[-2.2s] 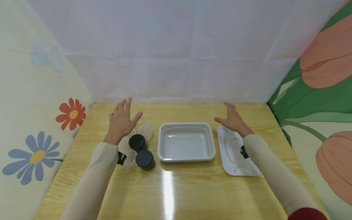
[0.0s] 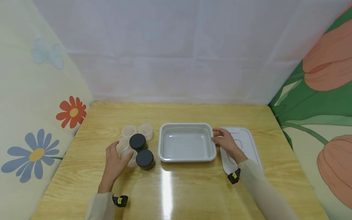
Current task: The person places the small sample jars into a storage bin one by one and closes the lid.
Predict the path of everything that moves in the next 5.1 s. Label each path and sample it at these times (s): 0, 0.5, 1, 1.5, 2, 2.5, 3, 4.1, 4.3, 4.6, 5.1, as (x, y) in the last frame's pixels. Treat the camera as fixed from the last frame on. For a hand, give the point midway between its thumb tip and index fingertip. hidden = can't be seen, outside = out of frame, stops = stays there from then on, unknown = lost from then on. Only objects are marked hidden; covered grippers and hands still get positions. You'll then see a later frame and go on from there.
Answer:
small clear plastic jar: (123, 145) (123, 145) (123, 145) (122, 144) (121, 144) (121, 143) (117, 142) (120, 130) (124, 129) (130, 127) (141, 125)
left hand: (119, 147) (117, 147) (117, 144) (116, 143) (116, 142) (115, 142) (111, 140) (116, 127) (119, 125) (125, 123) (137, 123)

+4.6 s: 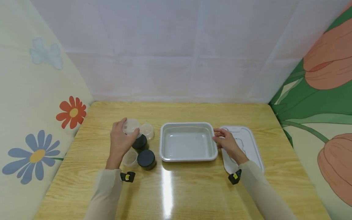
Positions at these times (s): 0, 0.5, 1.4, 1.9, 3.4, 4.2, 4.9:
small clear plastic jar: (131, 127) (143, 125) (166, 127) (179, 131) (201, 136) (202, 136) (199, 137)
left hand: (126, 124) (139, 123) (162, 125) (176, 128) (197, 134) (198, 135) (191, 131)

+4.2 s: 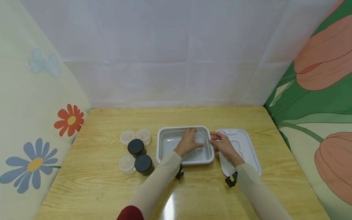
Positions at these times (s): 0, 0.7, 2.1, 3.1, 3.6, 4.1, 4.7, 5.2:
small clear plastic jar: (127, 164) (127, 164) (127, 164) (127, 164) (127, 164) (127, 163) (122, 162) (117, 156)
left hand: (195, 138) (188, 134) (137, 133) (119, 154) (122, 161) (122, 162) (117, 160) (112, 153)

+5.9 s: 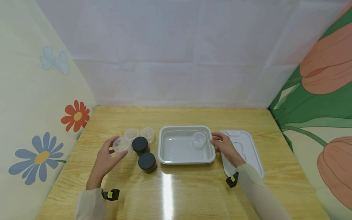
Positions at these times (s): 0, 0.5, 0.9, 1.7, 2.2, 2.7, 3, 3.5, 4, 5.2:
small clear plastic jar: (122, 146) (132, 140) (148, 139) (172, 136) (184, 140) (190, 144) (192, 147) (195, 150) (198, 152) (200, 152)
left hand: (117, 144) (127, 139) (143, 137) (168, 135) (179, 139) (186, 144) (187, 147) (190, 151) (192, 152) (193, 153)

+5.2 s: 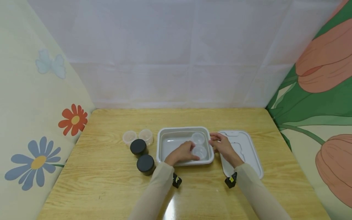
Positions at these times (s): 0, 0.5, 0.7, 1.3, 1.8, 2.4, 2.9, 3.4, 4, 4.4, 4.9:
small black-lidded jar: (146, 165) (146, 165) (146, 165) (146, 165) (146, 165) (146, 165) (146, 164) (145, 163) (143, 160) (144, 151) (149, 142)
left hand: (191, 154) (182, 147) (176, 144) (154, 138) (138, 140) (134, 154) (138, 163) (140, 163) (138, 159) (139, 150) (144, 141)

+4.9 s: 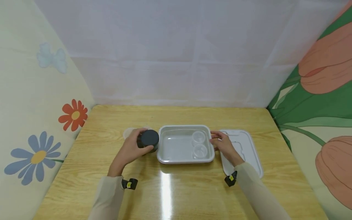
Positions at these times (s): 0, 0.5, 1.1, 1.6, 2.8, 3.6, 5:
small black-lidded jar: (150, 140) (163, 134) (174, 132) (180, 135) (184, 137) stops
left hand: (144, 138) (157, 131) (169, 130) (174, 133) (178, 136) (168, 131) (130, 138)

